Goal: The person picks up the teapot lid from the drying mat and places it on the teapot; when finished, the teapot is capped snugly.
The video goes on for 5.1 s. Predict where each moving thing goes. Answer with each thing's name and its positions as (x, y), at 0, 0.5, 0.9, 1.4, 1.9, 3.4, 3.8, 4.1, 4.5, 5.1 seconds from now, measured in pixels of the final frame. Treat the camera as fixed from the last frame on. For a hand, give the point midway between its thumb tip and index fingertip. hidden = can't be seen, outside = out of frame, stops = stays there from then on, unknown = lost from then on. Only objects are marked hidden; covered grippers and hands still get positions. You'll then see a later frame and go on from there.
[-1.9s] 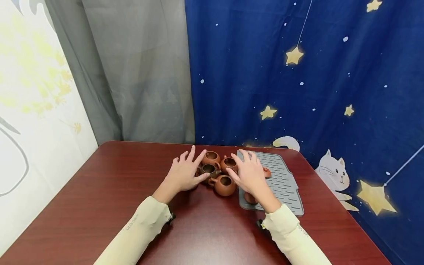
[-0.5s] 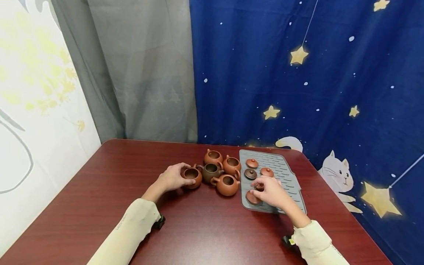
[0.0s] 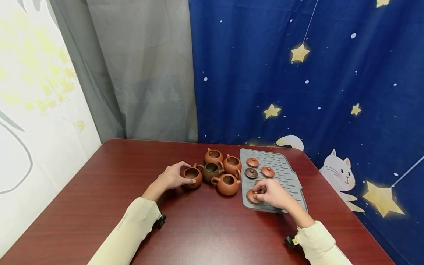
reddish-brown clay teapot lid: (254, 196) (254, 196) (253, 196) (250, 191) (243, 186) (220, 174) (212, 173) (206, 172) (200, 170) (194, 170)
right hand: (250, 195) (251, 196) (250, 195) (246, 190) (240, 184) (217, 172) (210, 171) (204, 170) (198, 169) (192, 168)

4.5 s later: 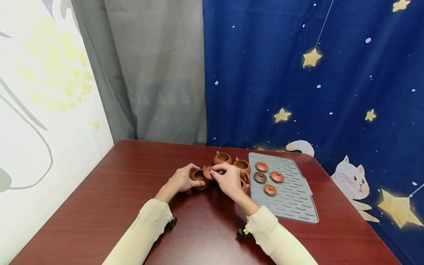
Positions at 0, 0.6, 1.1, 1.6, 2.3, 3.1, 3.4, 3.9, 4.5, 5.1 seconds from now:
reddish-brown clay teapot lid: (209, 172) (203, 172) stops
left hand: (198, 176) (197, 177) (197, 177) (197, 177) (197, 177) (198, 177) (198, 177) (201, 173) (214, 176) (224, 182)
right hand: (207, 171) (201, 170) (199, 171) (198, 172) (197, 172) (200, 174) (202, 174) (207, 173) (218, 174) (232, 176)

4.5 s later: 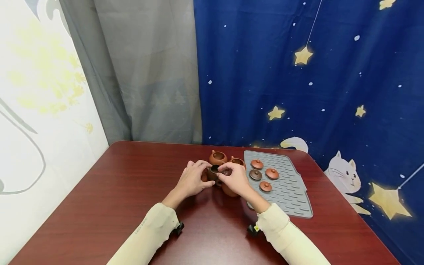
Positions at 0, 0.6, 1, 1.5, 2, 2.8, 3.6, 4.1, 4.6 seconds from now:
reddish-brown clay teapot lid: (266, 186) (266, 186) (266, 186) hidden hidden (265, 187) (264, 187) (261, 184) (256, 181)
left hand: (210, 175) (220, 180) (224, 184) stops
right hand: (214, 173) (228, 175) (233, 177) (242, 179) (252, 182) (259, 186) (261, 186) (257, 183) (251, 181)

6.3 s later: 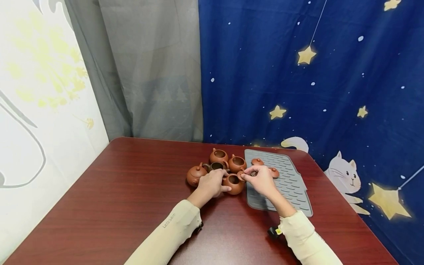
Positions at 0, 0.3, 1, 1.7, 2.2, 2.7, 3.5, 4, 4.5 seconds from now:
reddish-brown clay teapot lid: (242, 175) (240, 175) (236, 176) stops

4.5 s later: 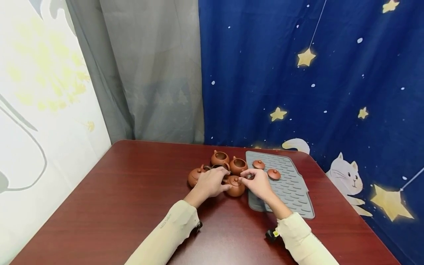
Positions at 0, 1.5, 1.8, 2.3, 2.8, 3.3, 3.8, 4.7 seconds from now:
dark brown clay teapot lid: hidden (257, 175) (258, 175) (257, 174) (257, 174) (256, 172) (250, 169) (239, 165)
left hand: (227, 180) (212, 171) stops
right hand: (236, 177) (254, 173) (254, 173) (254, 173) (255, 173) (254, 170) (248, 168) (238, 164)

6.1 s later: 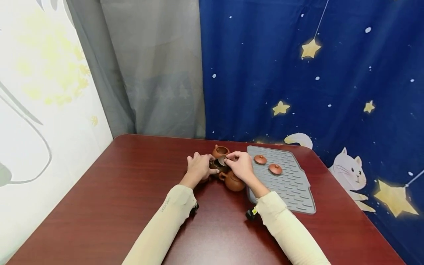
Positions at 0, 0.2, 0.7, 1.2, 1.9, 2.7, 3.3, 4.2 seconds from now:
left hand: (213, 166) (213, 166) (213, 166) (213, 166) (213, 167) (213, 166) (213, 166) (224, 158)
right hand: (221, 159) (220, 159) (217, 160) (216, 159) (216, 161) (217, 160) (231, 160) (260, 164)

